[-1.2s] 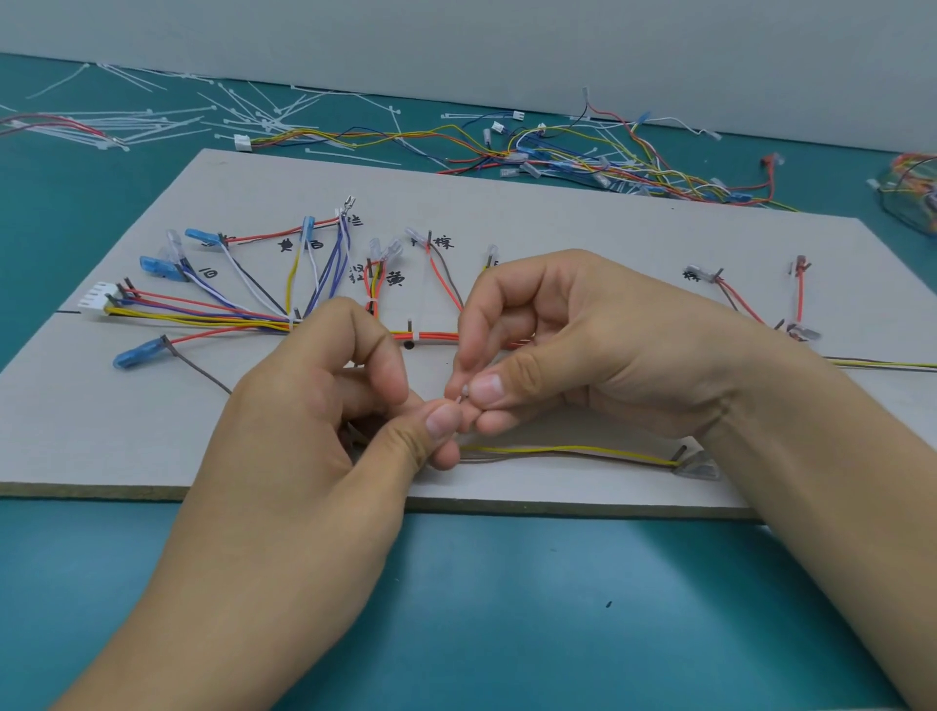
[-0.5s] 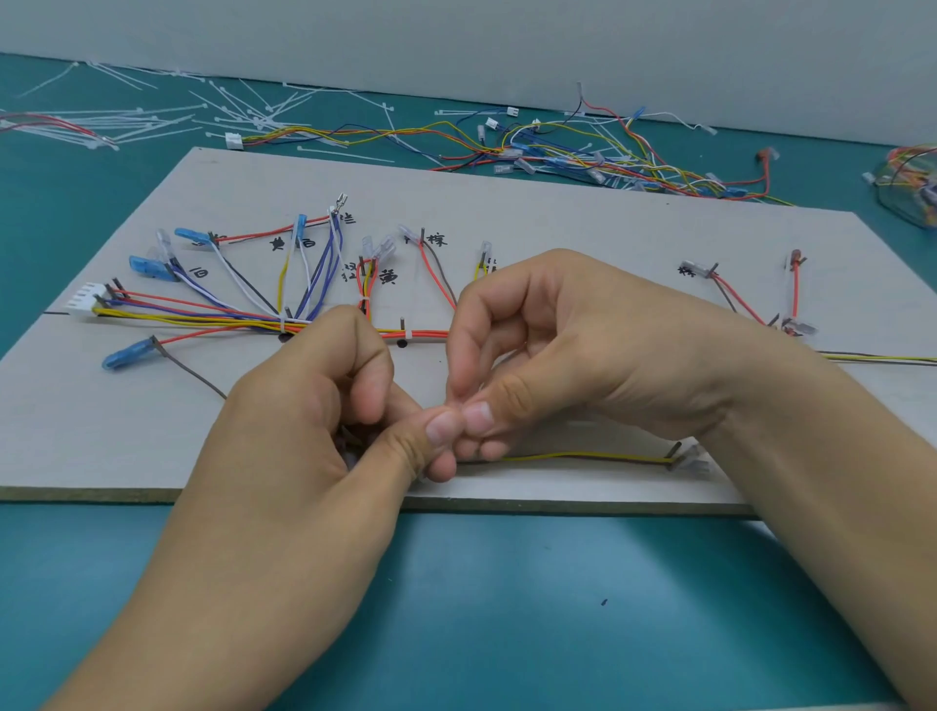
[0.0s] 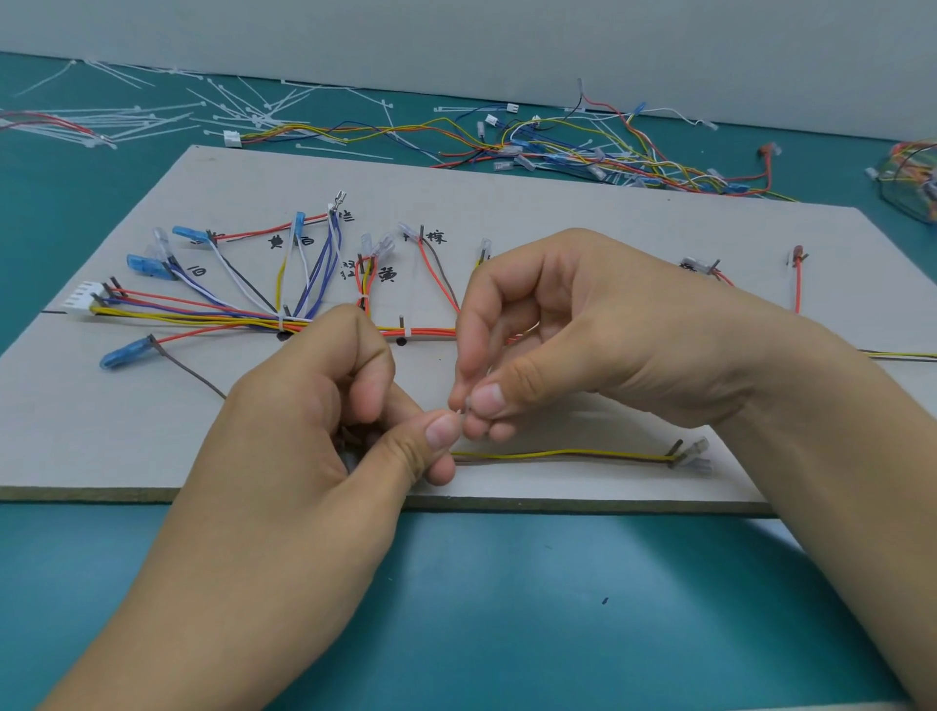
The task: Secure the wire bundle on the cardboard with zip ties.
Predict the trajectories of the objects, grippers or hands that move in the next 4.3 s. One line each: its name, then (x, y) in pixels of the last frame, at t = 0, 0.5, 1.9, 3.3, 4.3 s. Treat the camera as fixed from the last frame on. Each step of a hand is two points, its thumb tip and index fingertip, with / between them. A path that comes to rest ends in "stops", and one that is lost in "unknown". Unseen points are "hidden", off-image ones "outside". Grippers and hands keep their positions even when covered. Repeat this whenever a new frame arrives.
left hand: (452, 405)/(364, 418) (452, 411)/(370, 419) (462, 412)/(371, 415) (459, 427)/(439, 431) (482, 415)/(442, 398)
right hand: (484, 415)/(474, 383) (480, 422)/(471, 389) (486, 418)/(473, 388) (478, 434)/(466, 399) (482, 417)/(471, 362)

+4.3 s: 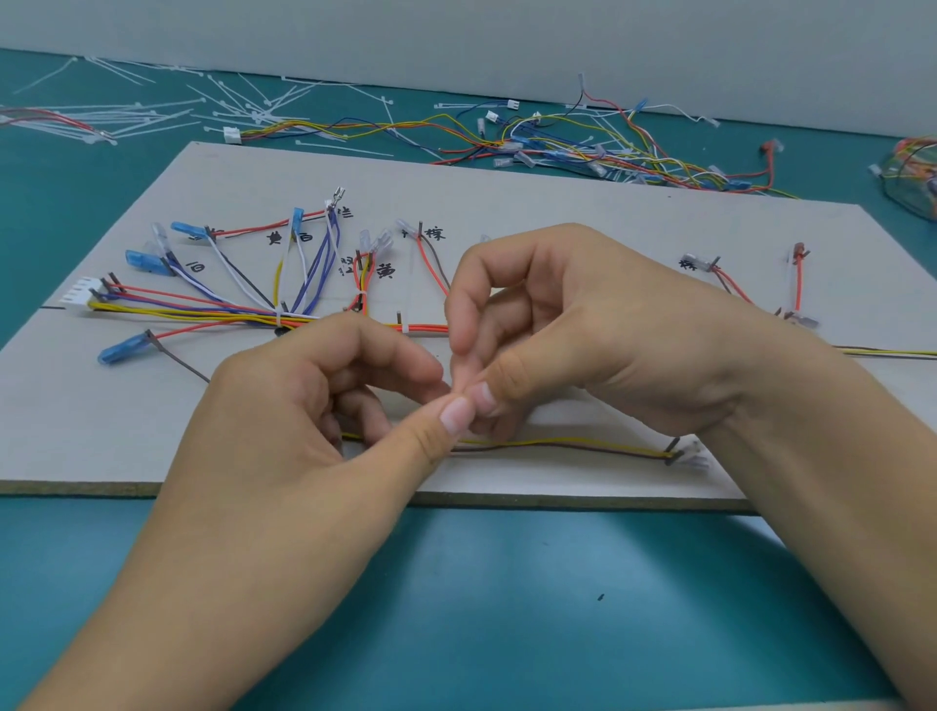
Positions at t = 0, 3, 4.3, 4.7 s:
multicolored wire harness: (416, 328) (396, 292) (476, 288) (545, 365)
white zip tie: hidden (457, 349) (530, 354) (588, 486)
left hand: (477, 410)/(438, 393) (270, 344)/(289, 240) (469, 368)/(412, 339) (525, 427)/(451, 417)
right hand: (478, 412)/(467, 357) (404, 276)/(451, 287) (518, 378)/(547, 341) (643, 345)/(627, 345)

